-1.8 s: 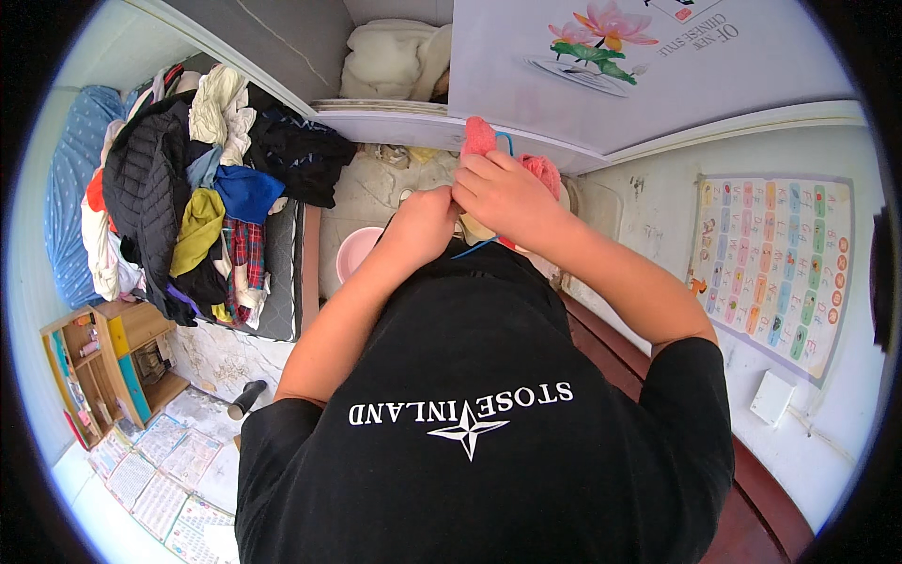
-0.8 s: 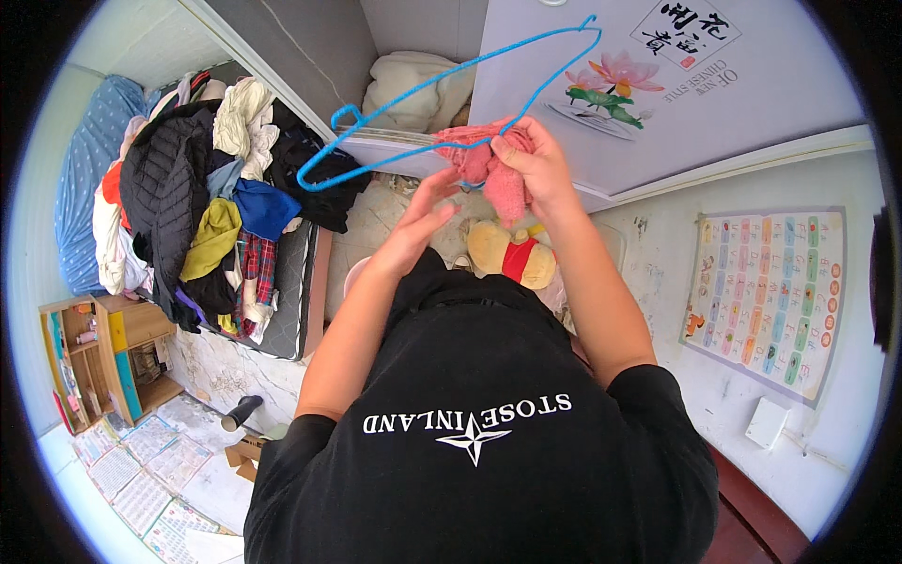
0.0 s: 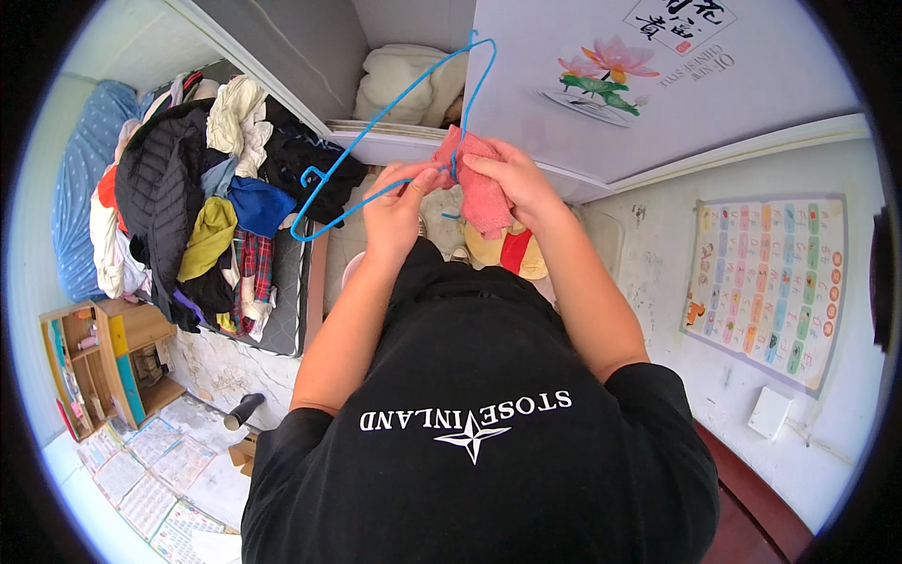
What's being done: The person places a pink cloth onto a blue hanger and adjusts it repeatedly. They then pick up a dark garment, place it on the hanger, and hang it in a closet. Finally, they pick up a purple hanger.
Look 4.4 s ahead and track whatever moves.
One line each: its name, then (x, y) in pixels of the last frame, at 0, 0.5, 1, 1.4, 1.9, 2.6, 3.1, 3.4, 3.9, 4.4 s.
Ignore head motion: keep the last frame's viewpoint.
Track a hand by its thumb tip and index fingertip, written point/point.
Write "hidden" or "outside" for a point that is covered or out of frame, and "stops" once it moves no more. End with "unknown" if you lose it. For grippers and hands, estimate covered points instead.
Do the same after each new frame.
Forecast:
blue wire hanger: (406, 138) (403, 138) (425, 122) (429, 129) (425, 129) (423, 110) (410, 119) (404, 150) (408, 169) (415, 173)
pink cloth: (476, 180) (468, 187) (463, 185) (460, 185) (465, 175) (460, 181) (489, 157) (489, 165) (530, 147) (504, 160)
left hand: (431, 173)/(436, 165) (416, 172)/(428, 172) (424, 162)/(436, 164) (428, 164)/(437, 166) (455, 197)/(463, 190) (454, 189)/(463, 207) (435, 195)/(437, 214) (439, 215)/(441, 236) (435, 221)/(437, 240) (436, 212)/(458, 191)
right hand: (470, 152)/(463, 145) (468, 160)/(461, 147) (482, 146)/(470, 141) (477, 155)/(461, 145) (488, 139)/(472, 147) (474, 148)/(459, 149) (513, 125)/(493, 122) (496, 136)/(486, 133) (545, 117)/(529, 112) (517, 133)/(505, 126)

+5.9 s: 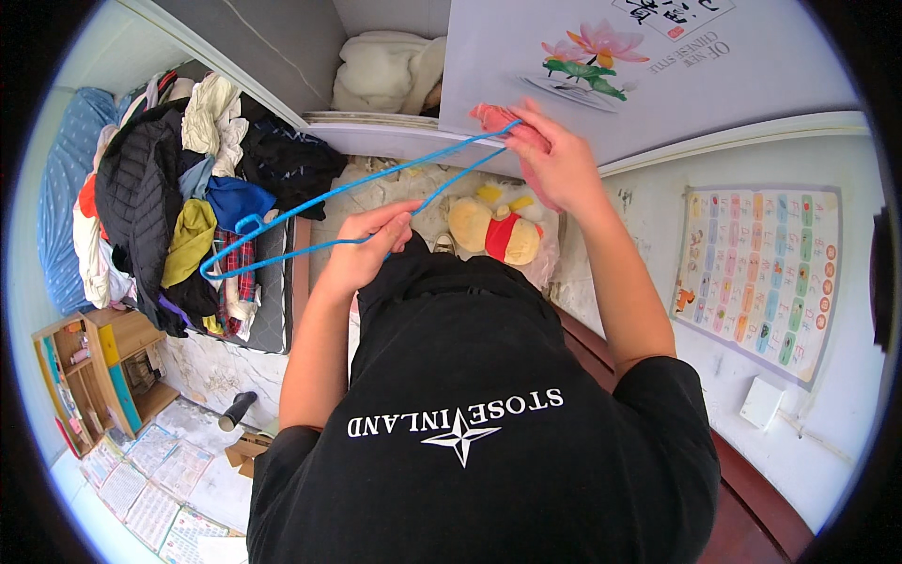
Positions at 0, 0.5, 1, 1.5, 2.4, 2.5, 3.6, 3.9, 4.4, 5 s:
blue wire hanger: (369, 209) (369, 205) (377, 193) (374, 169) (417, 174) (420, 172) (421, 204) (430, 201) (442, 198) (450, 209)
pink cloth: (513, 135) (538, 111) (441, 163) (433, 152) (443, 162) (446, 158) (534, 141) (531, 139) (533, 146) (555, 130)
left hand: (407, 220)/(420, 207) (405, 224)/(418, 216) (419, 225)/(428, 220) (428, 213)/(436, 218) (416, 221)/(403, 230) (421, 221)/(406, 231) (375, 286)/(430, 234) (380, 288)/(434, 235) (395, 278)/(447, 228) (404, 288)/(456, 242)
right hand: (519, 142)/(522, 104) (543, 146)/(537, 100) (461, 186)/(450, 136) (461, 177)/(448, 125) (453, 157)/(459, 136) (454, 152)/(463, 138) (548, 122)/(535, 117) (532, 136)/(524, 114) (520, 154)/(519, 125) (560, 137)/(556, 110)

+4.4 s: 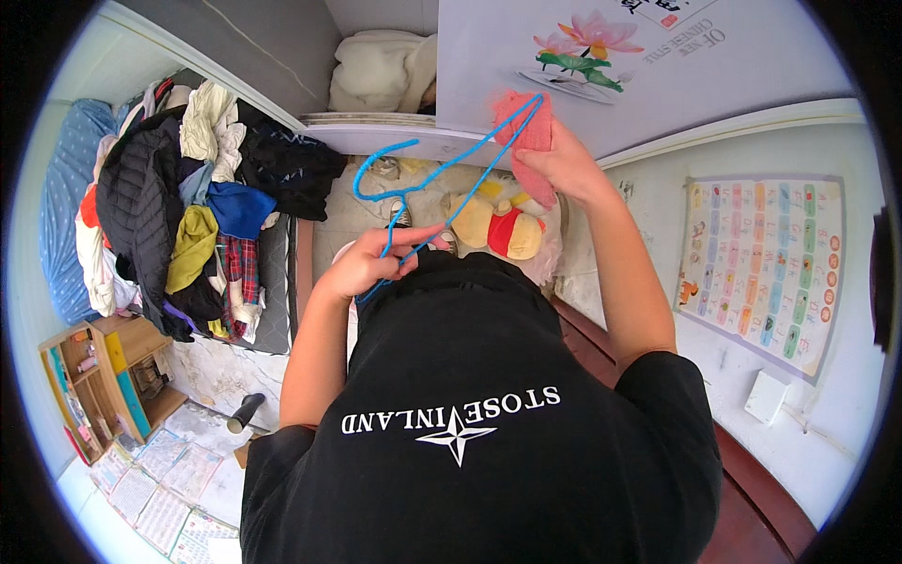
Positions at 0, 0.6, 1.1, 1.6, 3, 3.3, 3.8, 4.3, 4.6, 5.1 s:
blue wire hanger: (437, 197) (445, 207) (446, 205) (435, 177) (435, 209) (422, 219) (429, 227) (445, 237) (446, 241) (431, 226)
pink cloth: (527, 141) (549, 124) (483, 145) (441, 204) (476, 208) (473, 211) (478, 211) (509, 223) (509, 225) (548, 227)
left hand: (393, 279)/(443, 227) (402, 289)/(453, 241) (413, 271)/(448, 234) (414, 247)/(418, 248) (374, 242)/(404, 217) (386, 258)/(414, 246) (406, 236)/(407, 256) (403, 233)/(405, 261) (420, 234)/(417, 264) (388, 212)/(375, 254)
right hand: (514, 150)/(511, 120) (554, 130)/(549, 103) (497, 175)/(484, 131) (450, 179)/(437, 170) (525, 233)/(472, 174) (494, 204)/(459, 167) (478, 208)/(469, 179) (492, 221)/(490, 200) (493, 212)/(495, 191) (534, 221)/(530, 202)

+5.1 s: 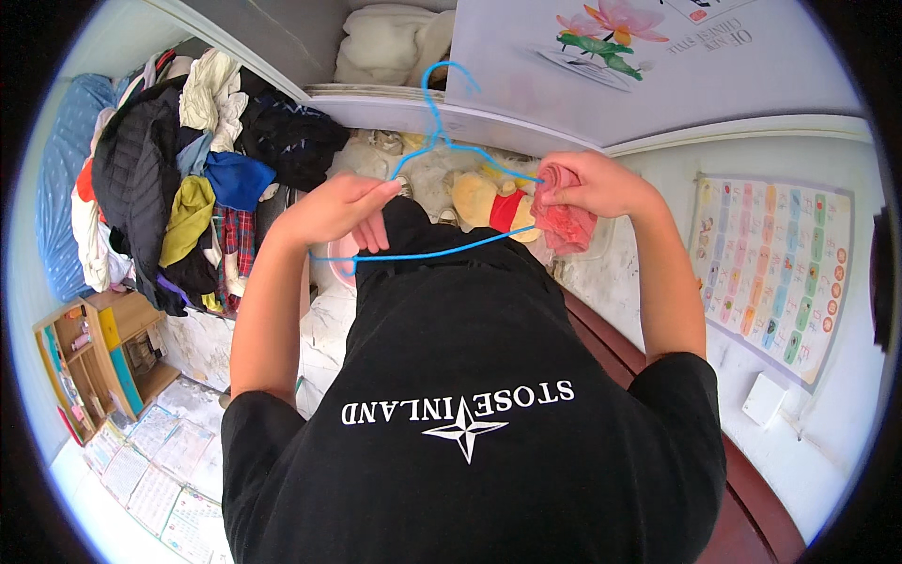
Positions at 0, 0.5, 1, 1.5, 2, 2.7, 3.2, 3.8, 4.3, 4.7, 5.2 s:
blue wire hanger: (440, 200) (454, 157) (463, 160) (465, 180) (458, 174) (412, 211) (399, 293) (408, 317) (392, 307) (355, 292) (372, 307)
pink cloth: (561, 209) (499, 169) (489, 162) (491, 185) (499, 175) (498, 233) (444, 304) (451, 330) (456, 322) (492, 317) (505, 275)
left hand: (396, 183)/(378, 226) (448, 146)/(439, 145) (453, 136)/(439, 150) (465, 160)/(449, 170) (452, 155)/(455, 149) (393, 180)/(398, 178) (373, 268)/(379, 257) (386, 299)/(391, 289) (378, 288)/(383, 277) (309, 262)/(315, 266) (324, 276)/(334, 283)
right hand: (547, 201)/(543, 181) (487, 154)/(493, 133) (481, 138)/(490, 115) (481, 167)/(490, 143) (486, 164)/(495, 139) (486, 220)/(493, 196) (428, 292)/(437, 267) (445, 323)/(443, 293) (447, 313)/(452, 289) (488, 309)/(492, 285) (535, 263)/(540, 250)

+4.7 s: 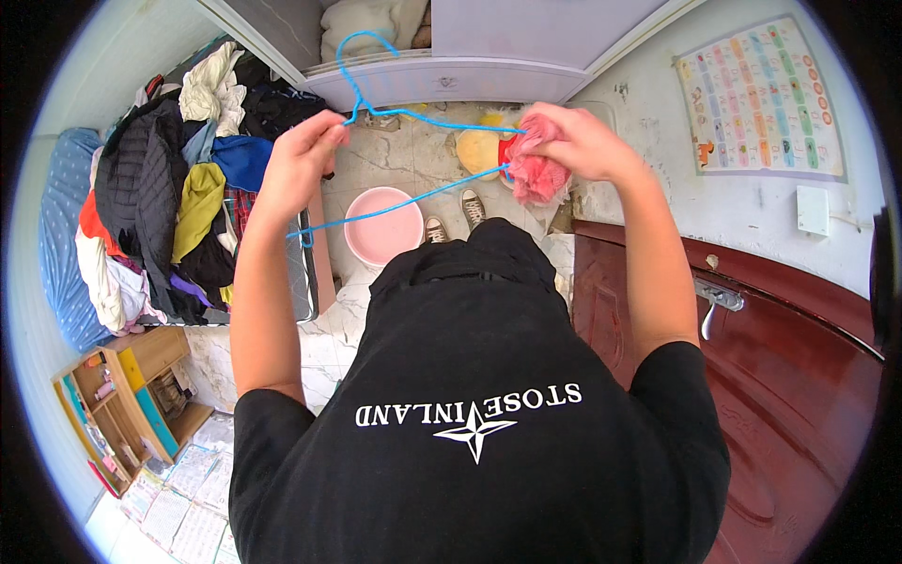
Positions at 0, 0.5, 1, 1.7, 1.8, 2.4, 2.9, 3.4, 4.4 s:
blue wire hanger: (392, 155) (412, 166) (404, 147) (451, 115) (439, 115) (388, 104) (420, 121) (441, 131) (376, 100)
pink cloth: (536, 159) (535, 107) (513, 112) (500, 110) (487, 111) (501, 147) (466, 112) (447, 100) (502, 133)
left hand: (341, 133)/(347, 141) (358, 150)/(368, 160) (340, 145)/(352, 151) (368, 142)/(311, 82) (405, 179)/(404, 110) (380, 151)/(388, 167) (405, 164)/(401, 184) (422, 171)/(413, 190) (356, 129)/(359, 154)
right hand: (529, 148)/(525, 129) (558, 82)/(558, 80) (576, 90)/(539, 84) (500, 104)/(498, 72) (490, 113)/(484, 76) (522, 154)/(491, 123) (476, 114)/(457, 79) (445, 95)/(450, 65) (526, 140)/(490, 118)

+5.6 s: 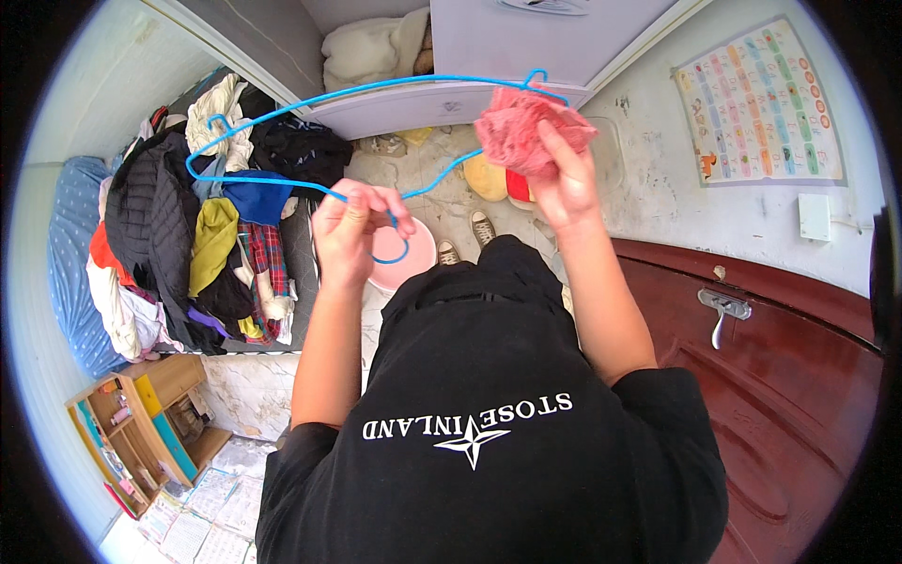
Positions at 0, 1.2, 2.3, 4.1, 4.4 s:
blue wire hanger: (383, 141) (397, 119) (416, 103) (392, 160) (388, 168)
pink cloth: (530, 133) (555, 98) (576, 92) (560, 151) (547, 168)
left hand: (355, 191)/(377, 205) (444, 215)/(448, 210) (448, 213)/(456, 212) (425, 204)/(443, 202) (408, 216)/(426, 209)
right hand: (544, 122)/(538, 92) (568, 84)/(551, 69) (577, 81)/(563, 66) (560, 141)/(563, 118) (551, 164)/(543, 131)

